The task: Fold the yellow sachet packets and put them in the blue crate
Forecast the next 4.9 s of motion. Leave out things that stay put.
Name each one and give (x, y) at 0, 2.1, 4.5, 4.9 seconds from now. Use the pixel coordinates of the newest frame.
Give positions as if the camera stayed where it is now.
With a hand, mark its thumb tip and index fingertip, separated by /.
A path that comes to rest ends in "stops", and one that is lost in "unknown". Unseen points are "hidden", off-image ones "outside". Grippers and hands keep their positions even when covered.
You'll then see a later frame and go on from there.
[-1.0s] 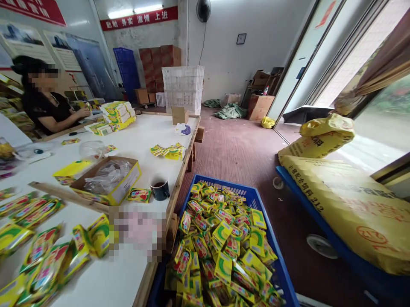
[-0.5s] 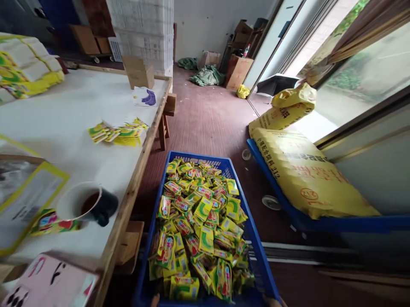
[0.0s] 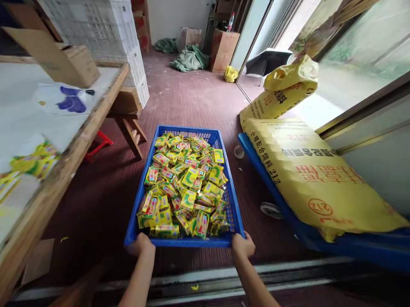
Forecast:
blue plastic crate: (186, 188) (173, 65) (78, 52) (46, 57)
left hand: (143, 231)/(133, 231) (166, 72)/(164, 73) (94, 55)/(95, 55) (69, 59)/(70, 60)
right hand: (237, 235)/(242, 231) (192, 70)/(192, 71) (90, 51)/(91, 52) (56, 54)/(57, 55)

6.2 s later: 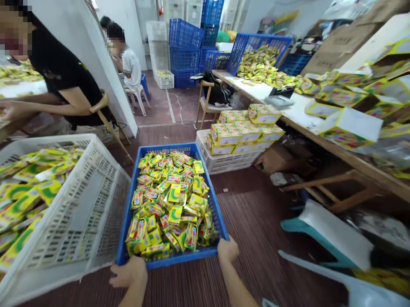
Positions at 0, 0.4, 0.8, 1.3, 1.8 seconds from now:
blue plastic crate: (171, 203) (170, 153) (169, 127) (172, 106) (176, 95)
right hand: (224, 240)/(223, 235) (205, 170)/(206, 169) (194, 142)/(196, 143) (188, 119)/(190, 121) (189, 105)/(191, 107)

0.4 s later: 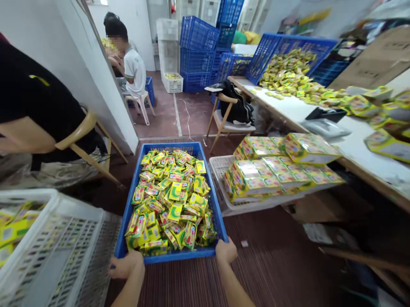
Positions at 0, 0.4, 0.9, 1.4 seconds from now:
blue plastic crate: (172, 200) (173, 155) (179, 122) (184, 107)
right hand: (223, 242)/(223, 237) (206, 181)/(208, 181) (198, 142)/(201, 144) (200, 120)/(201, 123)

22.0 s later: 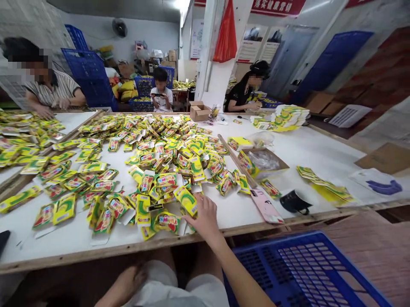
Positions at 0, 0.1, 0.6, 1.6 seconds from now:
yellow sachet packet: (186, 201) (186, 199) (183, 215) (184, 224)
left hand: (151, 276)/(151, 265) (157, 275)/(160, 262) (180, 229)/(175, 209) (181, 220)/(183, 216)
right hand: (188, 211)/(195, 195) (187, 208)/(192, 195) (189, 227)/(191, 212) (187, 218)/(185, 217)

